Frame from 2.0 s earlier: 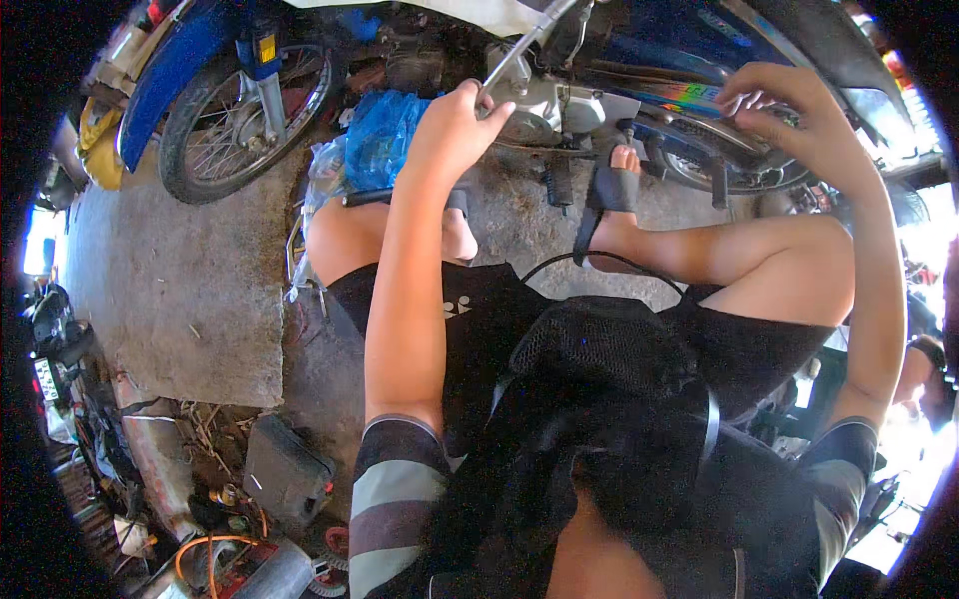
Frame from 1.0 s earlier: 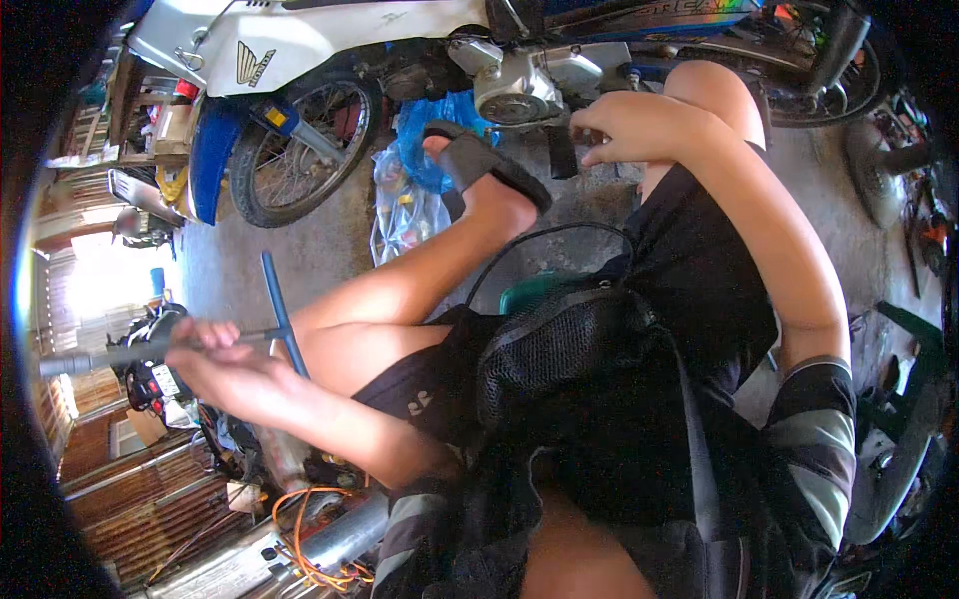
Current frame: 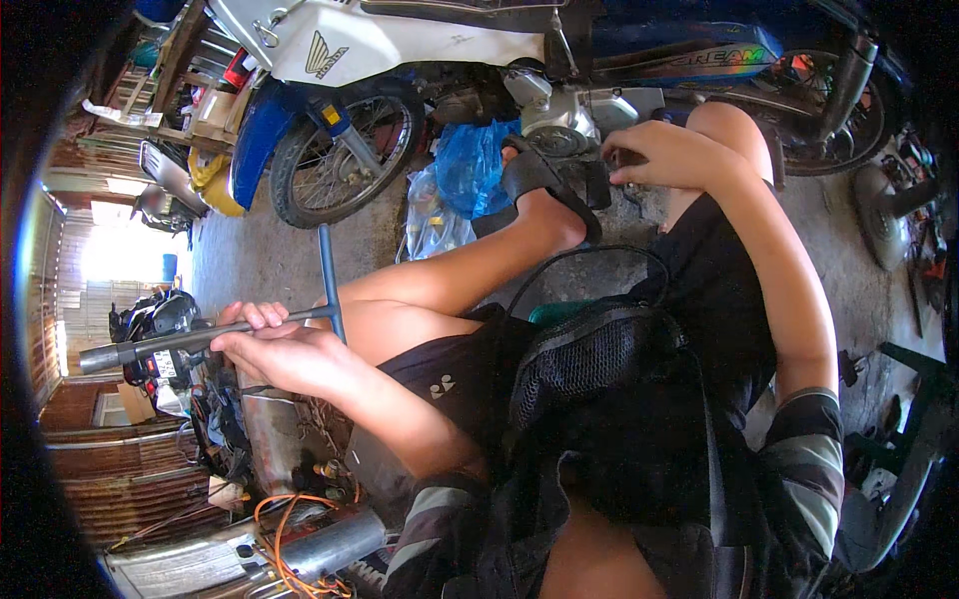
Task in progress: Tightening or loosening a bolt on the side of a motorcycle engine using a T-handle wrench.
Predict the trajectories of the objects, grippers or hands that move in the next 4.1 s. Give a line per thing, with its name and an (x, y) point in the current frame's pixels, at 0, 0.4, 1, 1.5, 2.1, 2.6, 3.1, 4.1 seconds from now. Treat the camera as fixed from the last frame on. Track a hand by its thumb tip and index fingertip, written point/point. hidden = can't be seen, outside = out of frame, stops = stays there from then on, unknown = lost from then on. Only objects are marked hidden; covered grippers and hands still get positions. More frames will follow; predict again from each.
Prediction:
T-handle socket wrench with dark grip: (219, 332) (213, 334) (225, 347) (252, 329) (271, 324) (258, 335) (259, 335) (282, 329)
left hand: (207, 346)/(234, 309) (200, 349)/(229, 311) (203, 368)/(230, 320) (220, 350)/(253, 309) (210, 350)/(257, 319) (207, 359)/(248, 321) (205, 368)/(244, 316) (204, 357)/(243, 322)
right hand: (620, 180)/(611, 154) (634, 175)/(626, 152) (646, 170)/(639, 146) (642, 169)/(635, 144) (641, 155)/(634, 131) (637, 147)/(630, 126) (647, 131)/(640, 118) (668, 141)/(660, 128)

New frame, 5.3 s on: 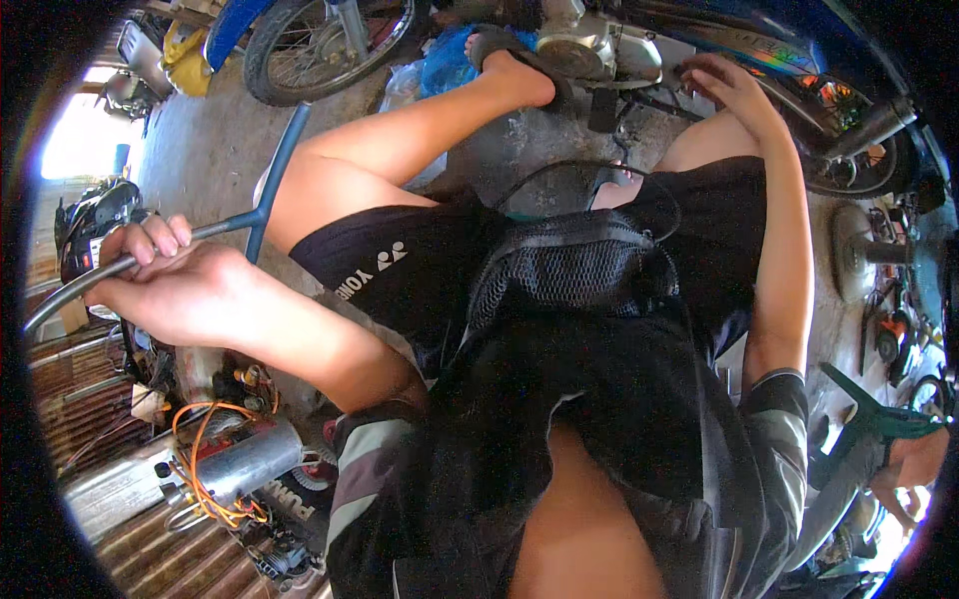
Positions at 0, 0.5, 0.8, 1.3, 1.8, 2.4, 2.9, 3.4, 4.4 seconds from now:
T-handle socket wrench with dark grip: (142, 255) (190, 157) (351, 17) (523, 54) (520, 77) (506, 62) (504, 47) (503, 47) (496, 58)
left hand: (86, 309)/(122, 239) (135, 181)/(195, 130) (325, 19)/(385, 26) (517, 53)/(524, 75) (523, 74)/(525, 88) (511, 70)/(504, 62) (500, 64)/(498, 56) stops
right hand: (695, 73)/(687, 62) (683, 98)/(684, 84) (662, 107)/(662, 94) (548, 53)/(542, 49) (537, 39)/(532, 41) (524, 30)/(522, 33) (521, 19)/(519, 25) (520, 22)/(518, 27) (514, 28)/(515, 45)

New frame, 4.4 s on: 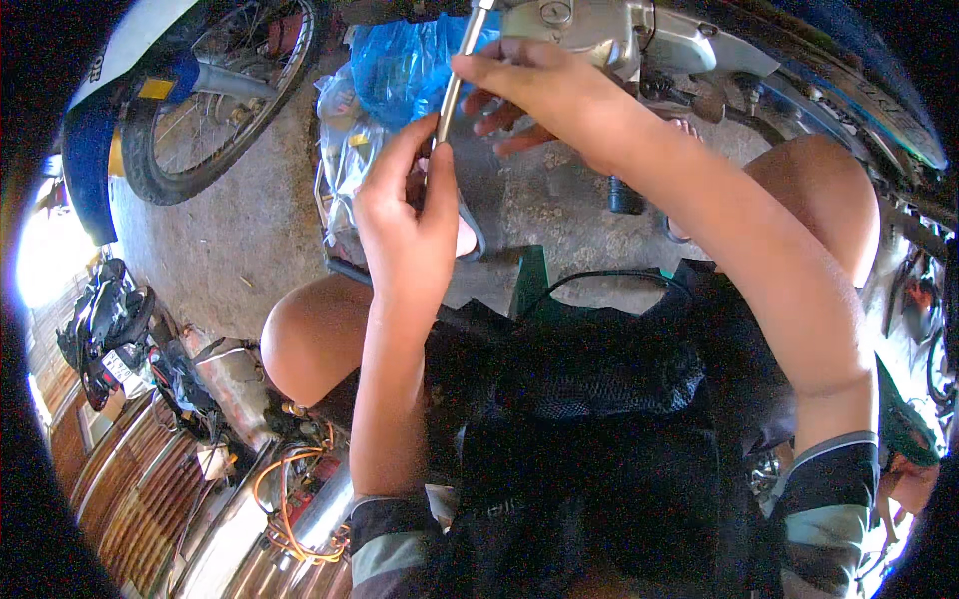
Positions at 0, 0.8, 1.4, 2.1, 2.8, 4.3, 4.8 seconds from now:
T-handle socket wrench with dark grip: (441, 141) (450, 150) (483, 137) (480, 173) (485, 157) (490, 166) (495, 170)
left hand: (441, 153)/(435, 128) (456, 183)/(443, 161) (396, 258)/(399, 238) (459, 344)/(471, 312) (463, 334)/(468, 306) (462, 339)/(460, 312) (477, 372)/(398, 322)
right hand: (455, 75)/(467, 87) (465, 263)/(460, 219) (464, 224)/(448, 204) (450, 263)/(445, 247) (456, 257)/(447, 236) (461, 246)/(450, 225) (454, 219)/(448, 223)

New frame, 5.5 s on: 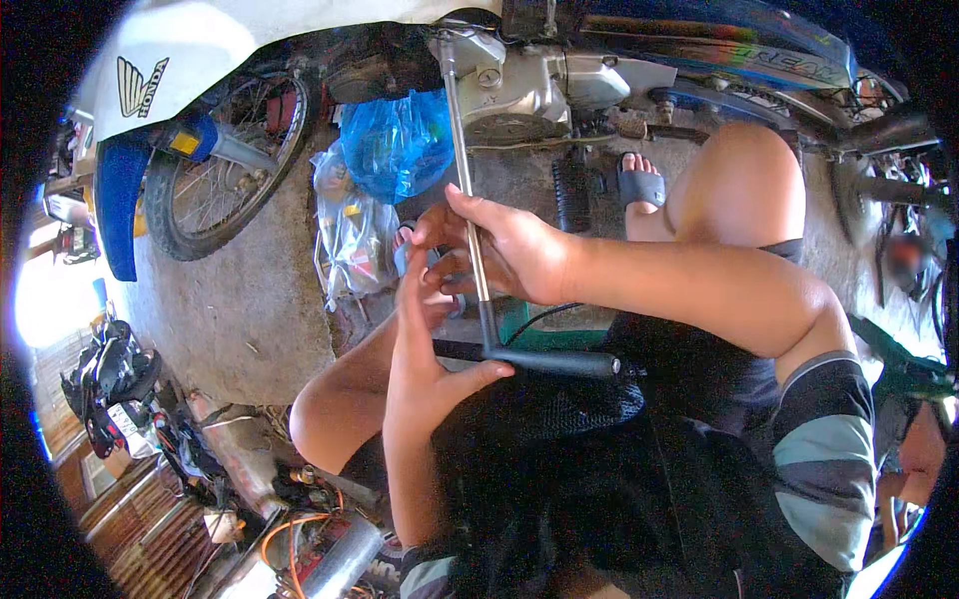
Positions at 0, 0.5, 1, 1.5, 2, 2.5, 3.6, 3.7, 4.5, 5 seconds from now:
T-handle socket wrench with dark grip: (468, 202) (467, 205) (479, 206) (471, 207) (459, 210) (470, 208) (464, 216) (468, 217) (472, 222) (463, 223)
left hand: (513, 373)/(417, 259) (336, 382)/(383, 307) (484, 322)/(496, 259) (429, 318)/(493, 255) (345, 362)/(441, 278) (265, 414)/(325, 296) (428, 322)/(439, 327) (428, 325)/(446, 338) (458, 342)/(491, 297) (475, 369)/(478, 354)
right hand: (452, 185)/(414, 239) (449, 185)/(419, 237) (462, 177)/(430, 234) (455, 178)/(424, 236) (450, 169)/(404, 232) (461, 166)/(409, 226) (458, 159)/(415, 223) (461, 158)/(414, 221) (467, 149)/(416, 212) (446, 152)/(404, 213)

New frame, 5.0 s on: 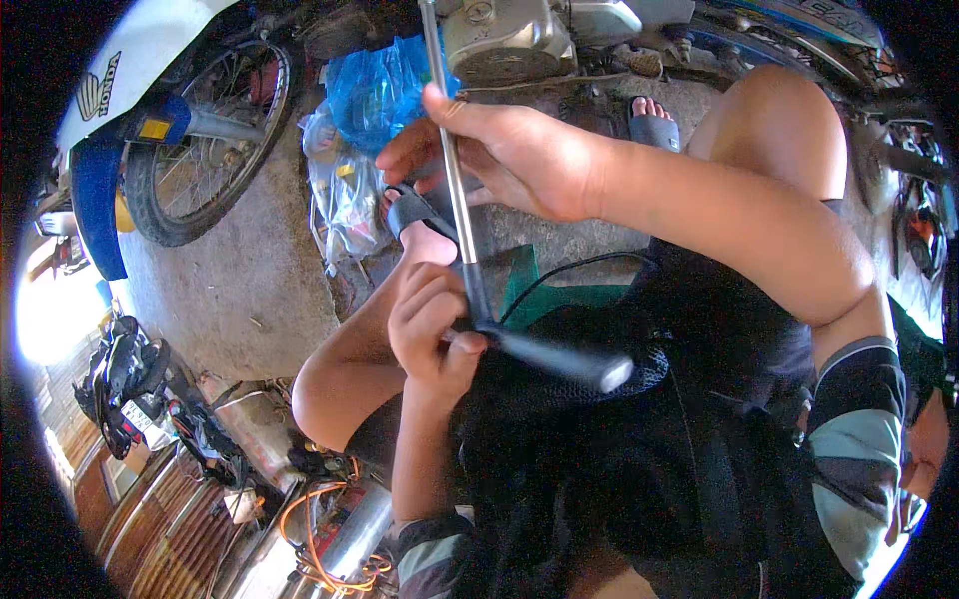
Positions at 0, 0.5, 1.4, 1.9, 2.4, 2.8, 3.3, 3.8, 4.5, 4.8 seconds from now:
T-handle socket wrench with dark grip: (453, 168) (439, 179) (424, 151) (371, 165) (437, 158) (452, 152) (456, 148) (411, 129) (388, 131) (483, 129)
left hand: (474, 341)/(480, 320) (478, 333)/(427, 319) (351, 296)/(428, 266) (396, 347)/(357, 284) (391, 259)/(376, 250) (340, 287)/(376, 282) (634, 300)/(655, 260) (512, 290)/(502, 283) (518, 312)/(530, 261) (550, 324)/(537, 241)
right hand: (429, 88)/(385, 163) (411, 168)/(417, 168) (409, 158)/(409, 167) (447, 357)/(416, 293) (516, 332)/(486, 289) (531, 302)/(513, 267) (493, 234)/(476, 206) (440, 342)/(344, 243) (387, 567)/(382, 524) (543, 549)/(587, 464)

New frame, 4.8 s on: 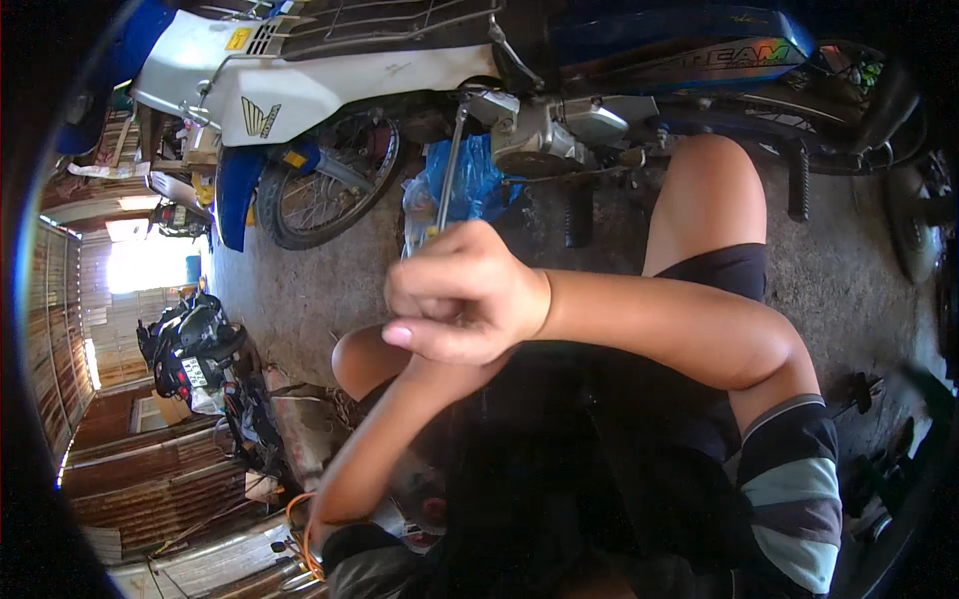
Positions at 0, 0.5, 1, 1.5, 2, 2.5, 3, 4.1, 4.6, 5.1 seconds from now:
T-handle socket wrench with dark grip: (445, 202) (433, 209) (417, 202) (417, 210) (432, 205) (430, 196) (420, 196) (450, 196) (457, 212) (435, 210)
left hand: (511, 332)/(504, 273) (391, 298)/(441, 265) (397, 257)/(380, 260) (403, 255)/(392, 268) (429, 271)/(413, 286) (391, 324)/(362, 302) (434, 253)/(429, 248) (477, 315)/(464, 297) (464, 302)/(432, 262) (400, 312)/(353, 289)
right hand: (396, 335)/(434, 321) (439, 364)/(456, 346) (489, 196)/(483, 154) (461, 329)/(450, 285) (475, 345)/(463, 303) (453, 352)/(453, 318) (481, 306)/(487, 276) (478, 330)/(487, 325) (490, 319)/(502, 320) (471, 334)/(469, 324)

